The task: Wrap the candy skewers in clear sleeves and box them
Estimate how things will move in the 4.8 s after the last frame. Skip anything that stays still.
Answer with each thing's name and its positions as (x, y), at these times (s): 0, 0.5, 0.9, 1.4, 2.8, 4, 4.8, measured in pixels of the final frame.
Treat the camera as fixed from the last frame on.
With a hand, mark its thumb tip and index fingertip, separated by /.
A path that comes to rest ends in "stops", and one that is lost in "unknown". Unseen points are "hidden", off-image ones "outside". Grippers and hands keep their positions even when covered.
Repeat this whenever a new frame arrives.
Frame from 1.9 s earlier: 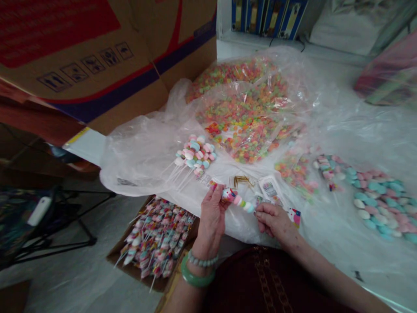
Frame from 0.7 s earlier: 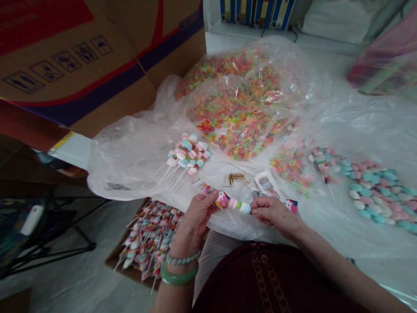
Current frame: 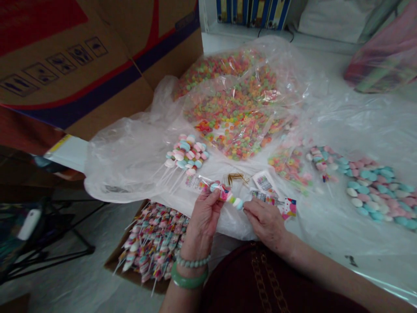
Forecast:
marshmallow skewer with green candy and blue end: (227, 197) (229, 193) (230, 189) (227, 191) (223, 189) (218, 181) (240, 178)
clear printed candy sleeve: (208, 187) (215, 182) (223, 183) (221, 186) (221, 188) (219, 179) (240, 176)
left hand: (221, 189)/(218, 184) (229, 188)/(227, 182) (241, 193)/(240, 188) (222, 179)/(226, 180) (245, 192)/(250, 194) (218, 197)/(217, 204) (240, 194)/(237, 207)
right hand: (248, 210)/(244, 213) (246, 208)/(246, 212) (245, 204)/(247, 209) (245, 204)/(246, 210) (242, 205)/(237, 204) (252, 177)/(251, 181) (242, 198)/(237, 202)

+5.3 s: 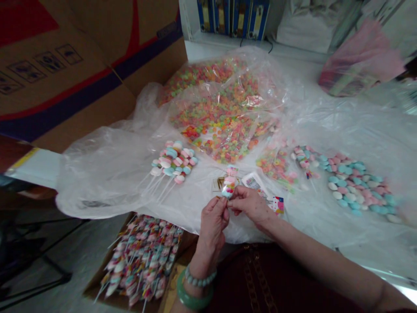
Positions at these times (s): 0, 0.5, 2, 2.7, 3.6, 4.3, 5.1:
marshmallow skewer with green candy and blue end: (229, 184) (239, 215) hidden hidden hidden hidden hidden
clear printed candy sleeve: (230, 183) (239, 214) hidden hidden hidden hidden hidden
clear printed candy sleeve: hidden hidden (265, 209) (265, 193) (198, 219) (156, 236) (194, 190)
marshmallow skewer with orange candy and pink end: hidden hidden hidden hidden hidden (173, 161) (227, 169)
right hand: (229, 205)/(230, 202) (230, 233)/(236, 236) (279, 210)/(283, 216) (282, 195)/(278, 197) (207, 214)/(213, 225) (181, 193)/(181, 197) (242, 201)/(246, 210)

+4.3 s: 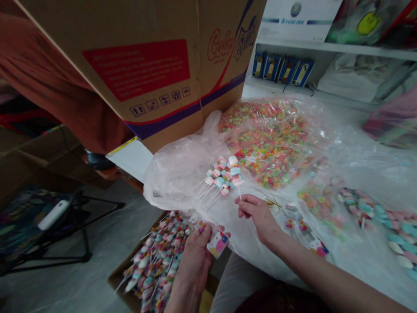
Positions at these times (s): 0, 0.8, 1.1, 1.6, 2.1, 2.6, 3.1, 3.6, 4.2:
clear printed candy sleeve: (210, 236) (244, 203) (237, 198) (234, 198) (237, 202) (245, 203) (247, 197) (252, 205) (244, 205)
marshmallow skewer with orange candy and pink end: (235, 172) (278, 191) (265, 217) (266, 212) (268, 217) (263, 217) (263, 218) (264, 215) (257, 215)
left hand: (214, 225)/(213, 226) (239, 199)/(243, 199) (234, 196)/(239, 197) (230, 198)/(236, 199) (233, 199)/(235, 199) (249, 202)/(250, 206) (253, 202)/(255, 204) (260, 207)/(258, 210) (246, 199)/(249, 196)
right hand: (237, 202)/(236, 206) (293, 227)/(295, 237) (299, 241)/(300, 252) (300, 239)/(295, 241) (304, 244)/(296, 240) (291, 241)/(291, 252) (288, 247)/(288, 253) (288, 237)/(288, 246) (282, 237)/(281, 241)

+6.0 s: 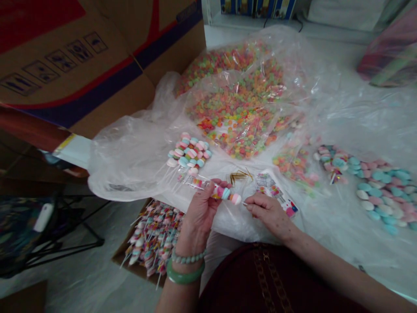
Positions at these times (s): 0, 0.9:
right hand: (248, 207)/(245, 211) (243, 216)/(242, 215)

